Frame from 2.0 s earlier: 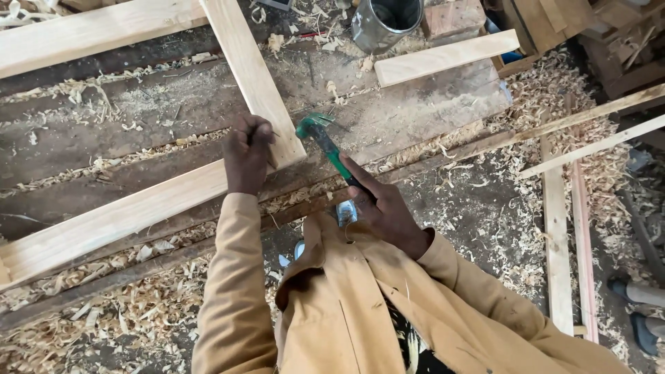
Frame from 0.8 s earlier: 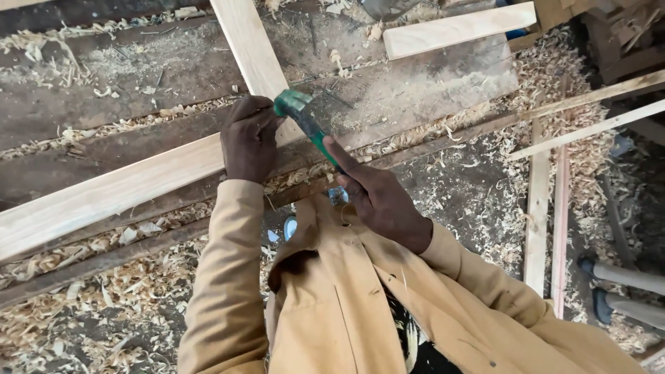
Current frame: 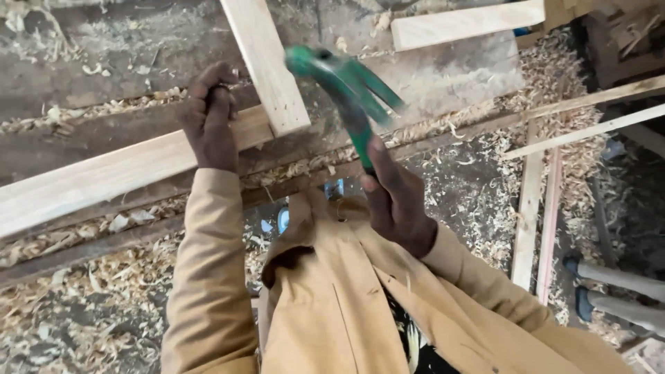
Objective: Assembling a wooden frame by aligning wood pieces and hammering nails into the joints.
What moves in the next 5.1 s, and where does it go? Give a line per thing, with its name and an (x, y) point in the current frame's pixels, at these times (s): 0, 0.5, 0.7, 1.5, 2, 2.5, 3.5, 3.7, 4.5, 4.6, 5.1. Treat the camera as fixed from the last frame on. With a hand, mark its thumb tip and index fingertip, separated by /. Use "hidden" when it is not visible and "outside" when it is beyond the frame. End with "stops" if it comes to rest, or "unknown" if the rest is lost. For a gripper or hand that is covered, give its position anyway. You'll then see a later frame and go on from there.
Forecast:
green claw hammer: (351, 112) (328, 115) (326, 117) (385, 90) (377, 65) (371, 59) outside outside outside outside outside
left hand: (227, 90)/(231, 67) (218, 95)/(219, 72) (224, 96)/(224, 73) (319, 175)/(317, 172) (315, 184)/(309, 173) (318, 178)/(313, 170) outside outside outside outside outside
right hand: (364, 179)/(369, 146) (359, 168)/(346, 131) (354, 167)/(342, 132) (399, 137)/(394, 104) (394, 111)/(387, 81) (394, 101)/(383, 71) (378, 5)/outside outside outside outside outside

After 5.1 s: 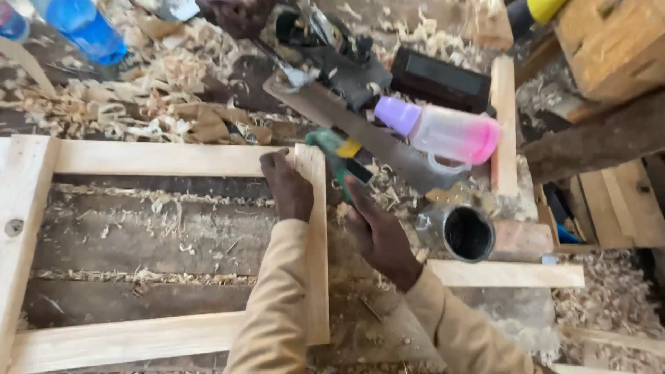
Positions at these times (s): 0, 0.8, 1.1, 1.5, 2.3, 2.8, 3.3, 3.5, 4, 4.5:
green claw hammer: (338, 168) (354, 162) (356, 173) (338, 181) (407, 243) (375, 294) (329, 320) (362, 330) outside outside
left hand: (291, 169)/(295, 164) (285, 178)/(292, 169) (287, 176)/(295, 169) (288, 181)/(295, 173) (369, 266)/(380, 237) (289, 320)/(308, 308) (287, 313)/(296, 310) (287, 314)/(298, 315) (295, 321)/(296, 329) (293, 322)/(294, 329)
right hand: (354, 214)/(347, 182) (359, 213)/(357, 180) (359, 221)/(354, 188) (357, 215)/(348, 182) (412, 284)/(415, 246) (390, 340)/(382, 291) (356, 368)/(348, 327) outside/(375, 344) outside outside

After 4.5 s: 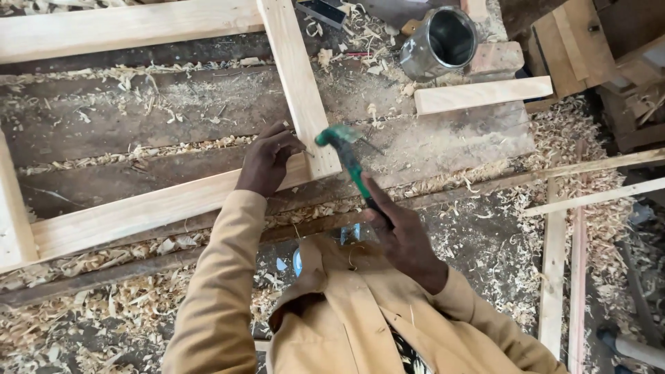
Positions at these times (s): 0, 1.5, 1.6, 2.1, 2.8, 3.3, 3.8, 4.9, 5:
green claw hammer: (351, 164) (357, 166) (379, 163) (374, 177) (402, 160) (382, 178) (352, 187) (374, 184) (370, 182)
long steel nail: (308, 153) (316, 153) (316, 156) (312, 157) (323, 152) (317, 166) (312, 167) (327, 165) (324, 162)
left hand: (299, 145)/(302, 150) (302, 150)/(314, 153) (301, 149)/(313, 153) (296, 155)/(307, 152) (306, 152)/(317, 153) (309, 166)/(311, 166) (302, 162)/(307, 167) (308, 161)/(318, 162) (308, 161)/(317, 161)
right hand: (377, 214)/(370, 180) (378, 215)/(372, 181) (391, 223)/(392, 189) (385, 220)/(382, 187) (406, 220)/(411, 189) (396, 223)/(391, 192) (376, 232)/(367, 201) (390, 229)/(385, 197) (387, 230)/(383, 199)

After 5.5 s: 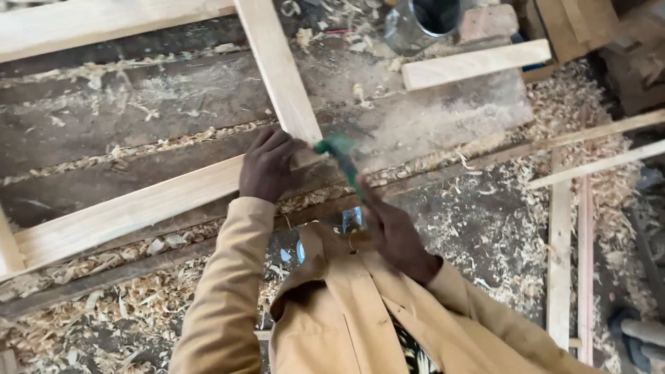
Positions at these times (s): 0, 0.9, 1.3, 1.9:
green claw hammer: (347, 167) (340, 10) outside outside
long steel nail: (311, 148) (248, 6) outside outside
left hand: (293, 142)/(302, 145) (222, 26)/(231, 12) outside outside
right hand: (373, 203)/(370, 173) (367, 63)/(357, 25) outside outside

